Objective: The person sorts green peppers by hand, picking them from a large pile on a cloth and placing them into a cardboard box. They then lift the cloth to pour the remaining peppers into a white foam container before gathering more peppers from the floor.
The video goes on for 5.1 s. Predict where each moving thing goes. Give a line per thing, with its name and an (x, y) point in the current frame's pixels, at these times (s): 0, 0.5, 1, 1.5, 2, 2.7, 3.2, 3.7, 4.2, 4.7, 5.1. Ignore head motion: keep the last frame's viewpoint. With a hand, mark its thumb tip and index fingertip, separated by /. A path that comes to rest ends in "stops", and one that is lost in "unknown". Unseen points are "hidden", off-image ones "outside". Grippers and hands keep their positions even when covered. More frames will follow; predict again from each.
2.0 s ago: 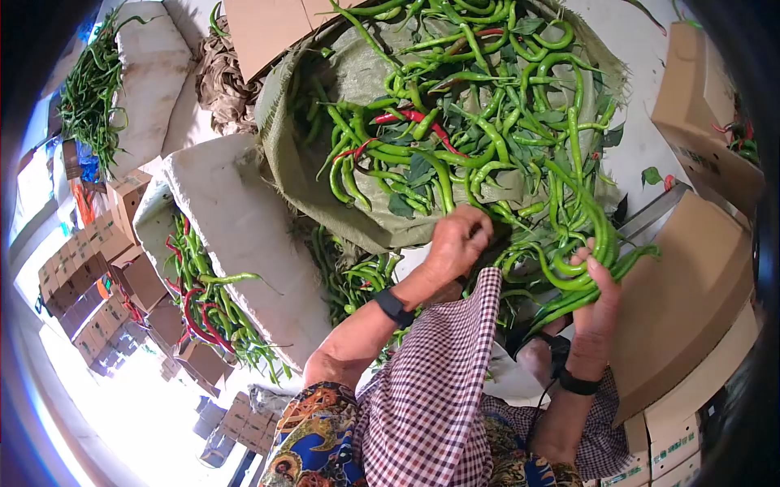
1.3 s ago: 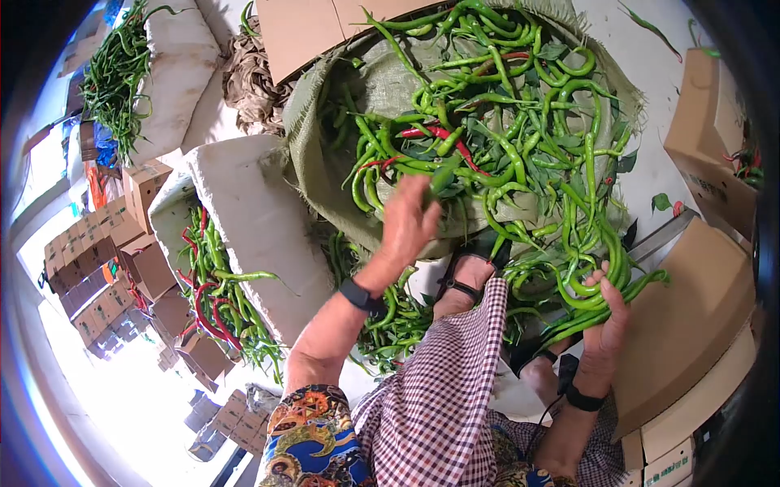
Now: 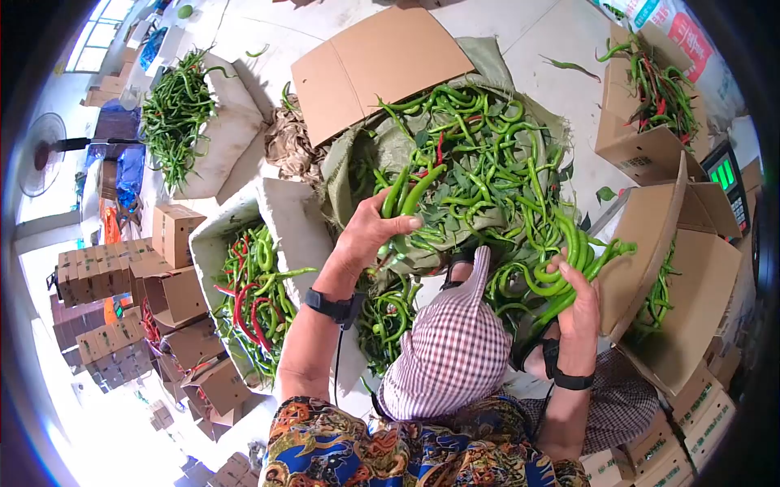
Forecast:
bunch of green peppers: (567, 265) (589, 323) (636, 425) (625, 400) (655, 430) (668, 460) (675, 441) (668, 431) (665, 463) (681, 455) (696, 406)
small bunch of green peppers: (405, 201) (329, 239) (564, 406) (578, 392) (588, 375) (689, 356) hidden hidden hidden hidden hidden
few curved green peppers: hidden hidden hidden hidden hidden hidden hidden (669, 402) (716, 385) (710, 331) hidden
left hand: (419, 221)/(411, 190) (303, 238)/(340, 189) (591, 420)/(612, 339) (594, 404)/(605, 361) (593, 376)/(606, 344) (718, 336)/(722, 319) (649, 456)/(685, 424) (661, 440)/(672, 409) (718, 396)/(722, 381) (723, 314)/(720, 291) (676, 421)/(696, 384)
right hand: (563, 267)/(565, 249) (577, 332)/(588, 299) (566, 453)/(591, 433) (579, 425)/(599, 407) (645, 448)/(662, 403) (661, 480)/(680, 439) (671, 446)/(685, 421) (643, 435)/(658, 428) (661, 470)/(665, 447) (688, 458)/(686, 447) (697, 426)/(702, 392)

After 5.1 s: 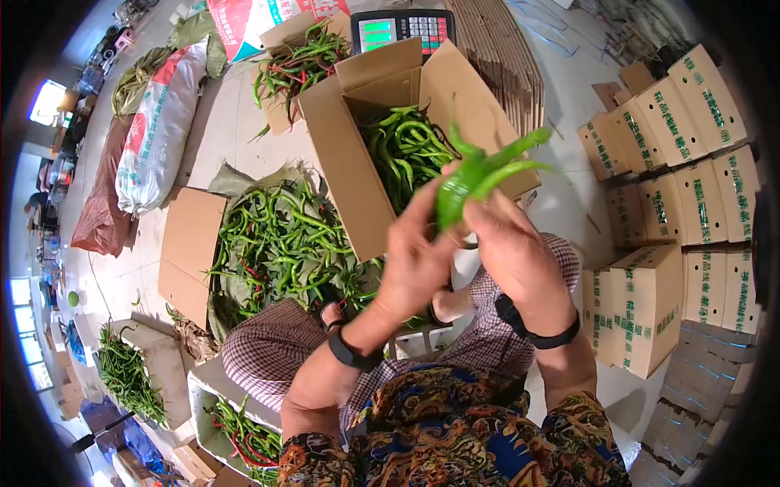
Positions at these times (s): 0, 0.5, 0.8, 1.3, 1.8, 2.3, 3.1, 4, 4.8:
bunch of green peppers: (469, 183) (382, 196) (382, 176) (406, 186) (465, 191) hidden hidden hidden hidden
hooked green pepper: hidden hidden hidden hidden (391, 96) (160, 263) hidden hidden hidden
left hand: (472, 222)/(447, 175) (375, 190)/(415, 163) (373, 163)/(419, 143) (409, 179)/(437, 175) (412, 121)/(379, 96) (178, 321)/(181, 302) (254, 360)/(257, 353) (271, 295)/(269, 290) (234, 321)/(236, 319)
right hand: (487, 189)/(454, 169) (549, 208)/(530, 202) (494, 231)/(477, 229) (460, 183)/(432, 154) (521, 184)/(498, 158) (438, 247)/(416, 218) (309, 309)/(309, 302) (276, 281)/(284, 283) (297, 283)/(299, 286)

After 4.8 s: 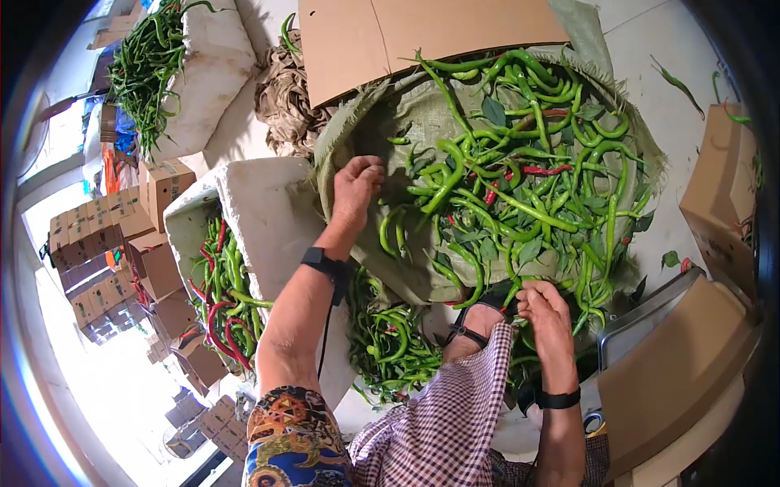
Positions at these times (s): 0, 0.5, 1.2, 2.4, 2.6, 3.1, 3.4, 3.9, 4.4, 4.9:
bunch of green peppers: (533, 213) (536, 214) (534, 255) (517, 267) (528, 272) (559, 275) (553, 277) (572, 279) (580, 287) (579, 283)
curved green pepper: hidden (393, 147) (496, 210) (494, 251) hidden hidden hidden hidden hidden hidden
left hand: (377, 166)/(381, 162) (384, 179)/(378, 173) (457, 246)/(463, 232) (483, 299)/(480, 294) (458, 273)/(456, 264) (453, 216)/(446, 209) (481, 264)/(470, 258) (492, 226)/(488, 206) (474, 287)/(482, 274) (517, 184)/(511, 170)
right hand: (532, 290)/(524, 285) (548, 248)/(547, 234) (544, 261)/(528, 258) (513, 284)/(507, 272) (519, 281)/(513, 276) (557, 284)/(546, 275) (549, 286)/(542, 276) (573, 288)/(559, 285) (575, 293)/(569, 291) (572, 292)/(566, 290)

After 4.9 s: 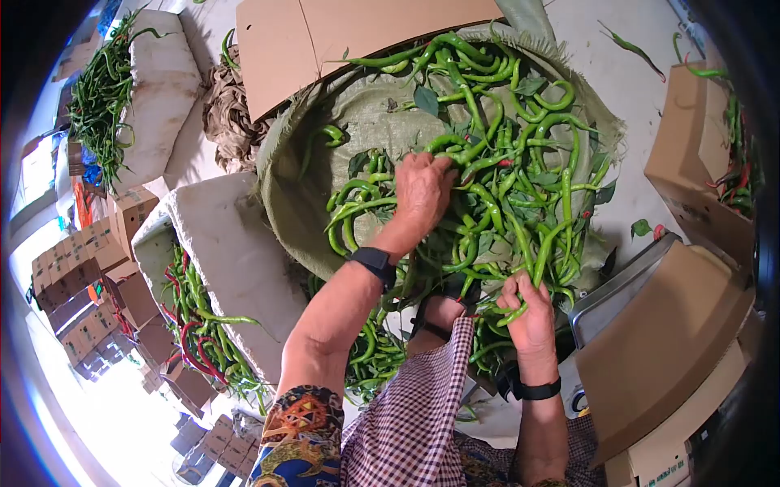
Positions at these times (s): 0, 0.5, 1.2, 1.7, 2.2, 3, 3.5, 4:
bunch of green peppers: (534, 265) (543, 262) (563, 283) (539, 279) (561, 286) (554, 292) (547, 293) (570, 300)
thick green pepper: hidden hidden (440, 153) (513, 242) hidden hidden hidden hidden
curled green pepper: hidden hidden hidden hidden hidden (510, 194) (489, 235) (532, 226)
left hand: (453, 171)/(446, 158) (486, 212)/(478, 203) (434, 178)/(425, 178) (496, 285)/(497, 263) (445, 203)/(436, 191) (492, 226)/(487, 214) (440, 250)/(439, 236) (494, 257)/(494, 240)
right hand: (525, 276)/(519, 274) (536, 262)/(527, 256) (561, 287)/(559, 279) (532, 290)/(526, 281) (556, 292)/(558, 278) (561, 292)/(555, 284) (540, 294)/(549, 284) (570, 293)/(574, 289)

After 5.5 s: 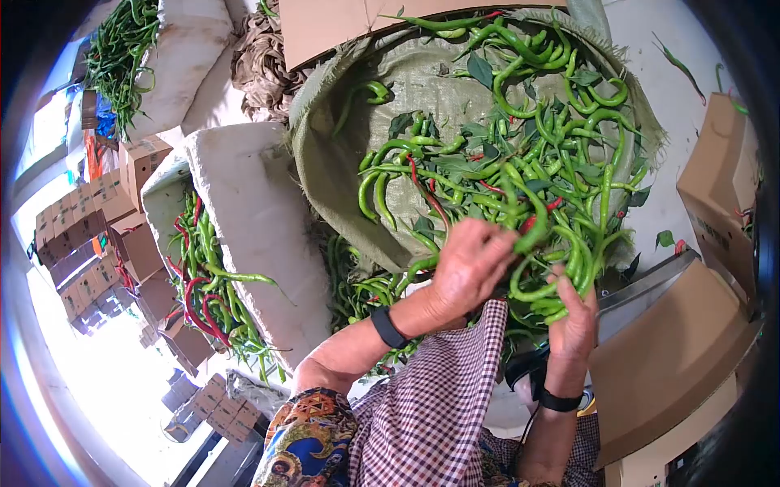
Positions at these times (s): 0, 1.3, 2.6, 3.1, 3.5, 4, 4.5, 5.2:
bunch of green peppers: (567, 268) (579, 300) (577, 486) (605, 471) (600, 473) (602, 485) outside outside
long green pepper: hidden (554, 231) hidden hidden outside outside hidden (667, 486)
left hand: (507, 258)/(513, 235) (519, 281)/(521, 276) unknown
right hand: (563, 280)/(571, 258) (604, 318)/(609, 294) outside outside outside outside outside outside

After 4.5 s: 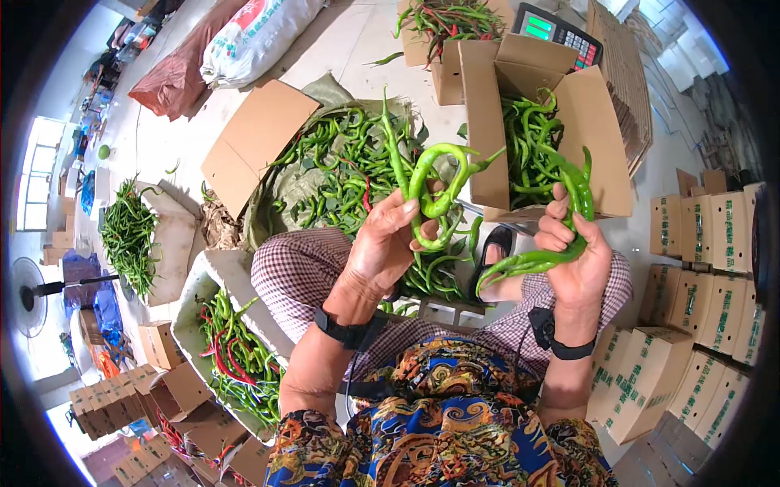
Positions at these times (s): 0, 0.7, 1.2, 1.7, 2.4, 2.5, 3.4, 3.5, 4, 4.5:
bunch of green peppers: (573, 225) (618, 250) (603, 228) (554, 196) (567, 196) (573, 195) (533, 166) hidden hidden hidden
long green pepper: (395, 152) (547, 119) (563, 111) (563, 111) (563, 111) (563, 111) hidden hidden hidden hidden
few curled green peppers: (439, 183) (569, 170) (593, 167) hidden hidden hidden hidden hidden hidden hidden
left hand: (413, 200)/(438, 186) (548, 154)/(540, 156) (578, 173)/(568, 143) (568, 200)/(577, 192) (574, 240)/(586, 192) (577, 242)/(593, 193) (282, 203)/(289, 195) (302, 211)/(309, 207) (310, 171)/(309, 164) (334, 172)/(330, 156)
right hand: (580, 217)/(557, 185) (645, 239)/(630, 203) (630, 214)/(621, 189) (620, 211)/(607, 187) (592, 202)/(585, 183) (599, 190)/(590, 173) (542, 166)/(530, 149) (531, 188)/(518, 176) (490, 225)/(484, 210) (374, 192)/(376, 197)

